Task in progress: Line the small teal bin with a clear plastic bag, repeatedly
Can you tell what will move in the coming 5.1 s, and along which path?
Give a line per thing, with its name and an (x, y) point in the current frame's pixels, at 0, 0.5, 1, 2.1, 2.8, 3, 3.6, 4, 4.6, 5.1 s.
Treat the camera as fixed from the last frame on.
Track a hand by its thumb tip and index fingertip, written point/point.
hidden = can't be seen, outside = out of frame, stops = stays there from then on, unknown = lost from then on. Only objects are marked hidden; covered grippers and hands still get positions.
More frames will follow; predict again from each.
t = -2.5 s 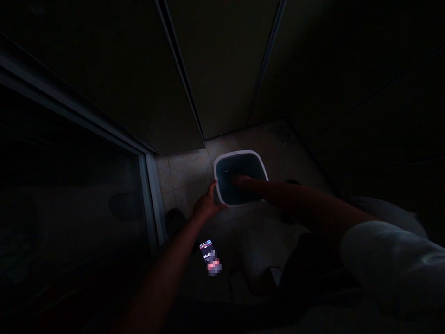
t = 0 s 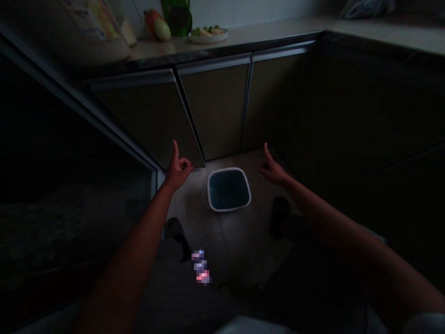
white hinged bin rim: (229, 189) (229, 189) (229, 190) (226, 162) (223, 155) stops
left hand: (193, 167)/(175, 143) (189, 172)/(187, 156) (215, 223)/(217, 224) (219, 233)/(225, 213) (219, 229)/(225, 212) (219, 229)/(226, 212) (202, 194)/(202, 194) (203, 194)/(204, 198) (199, 190)/(198, 195) (196, 188)/(195, 192)
right hand: (259, 172)/(265, 145) (257, 171)/(254, 150) (243, 210)/(239, 206) (241, 159)/(239, 157) (245, 161)/(241, 146) (244, 161)/(240, 145) (248, 163)/(247, 152) (250, 187)/(249, 189) (255, 183)/(257, 189) (252, 177)/(254, 186)

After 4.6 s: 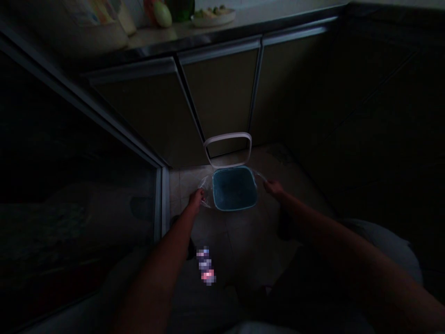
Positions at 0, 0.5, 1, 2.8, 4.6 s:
clear plastic bag: (234, 189) (234, 196) (233, 200) (245, 286) (237, 223)
left hand: (203, 187)/(203, 192) (201, 186)/(199, 190) (179, 166)/(182, 163) (156, 200)/(163, 181) (203, 209)/(201, 212)
right hand: (263, 180)/(265, 188) (261, 175)/(263, 185) (277, 142)/(279, 154) (351, 180)/(347, 196) unknown

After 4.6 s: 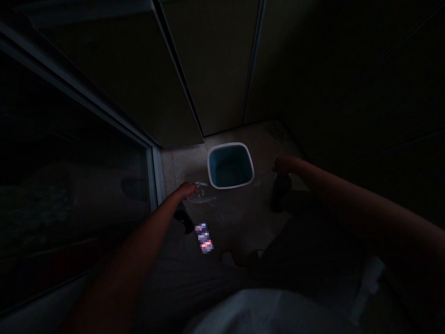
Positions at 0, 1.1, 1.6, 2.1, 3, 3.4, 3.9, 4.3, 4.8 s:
white hinged bin rim: (230, 166) (230, 165) (228, 159) (225, 128) (223, 124) stops

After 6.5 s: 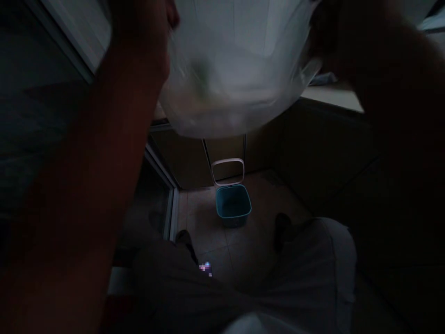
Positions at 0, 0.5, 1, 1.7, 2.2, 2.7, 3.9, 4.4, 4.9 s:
clear plastic bag: (236, 74) (236, 229) (237, 190) (228, 179) (230, 188) (225, 190) (228, 181) (230, 184) (230, 194)
right hand: (334, 14)/(292, 45) (260, 211)/(265, 210) (263, 157)/(262, 158) (261, 181)/(257, 169) (262, 194)/(259, 182) (260, 174)/(262, 168) unknown

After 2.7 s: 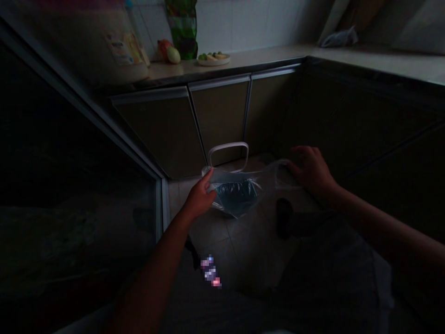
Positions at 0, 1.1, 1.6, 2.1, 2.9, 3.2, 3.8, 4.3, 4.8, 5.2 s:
clear plastic bag: (238, 190) (234, 181) (236, 183) (235, 191) stops
left hand: (215, 192)/(213, 169) (214, 184)/(216, 176) (216, 184)/(221, 187) (209, 191)/(210, 190) (211, 190)/(210, 187) (210, 186)/(209, 188) (209, 181)/(210, 184) (208, 189)/(200, 185) (216, 199)/(217, 196) (218, 201)/(218, 201)

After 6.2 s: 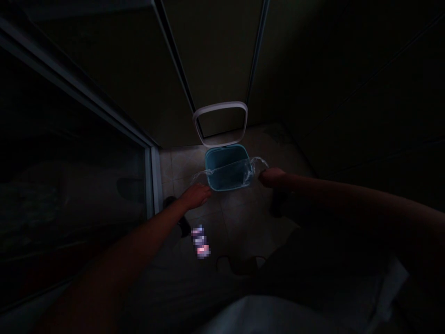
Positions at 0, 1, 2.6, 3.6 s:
left hand: (205, 198)/(208, 199) (201, 166)/(201, 168) (207, 144)/(206, 146) (208, 154)/(205, 155)
right hand: (264, 184)/(265, 185) (252, 159)/(251, 155) (248, 148)/(249, 150) (248, 143)/(249, 145)

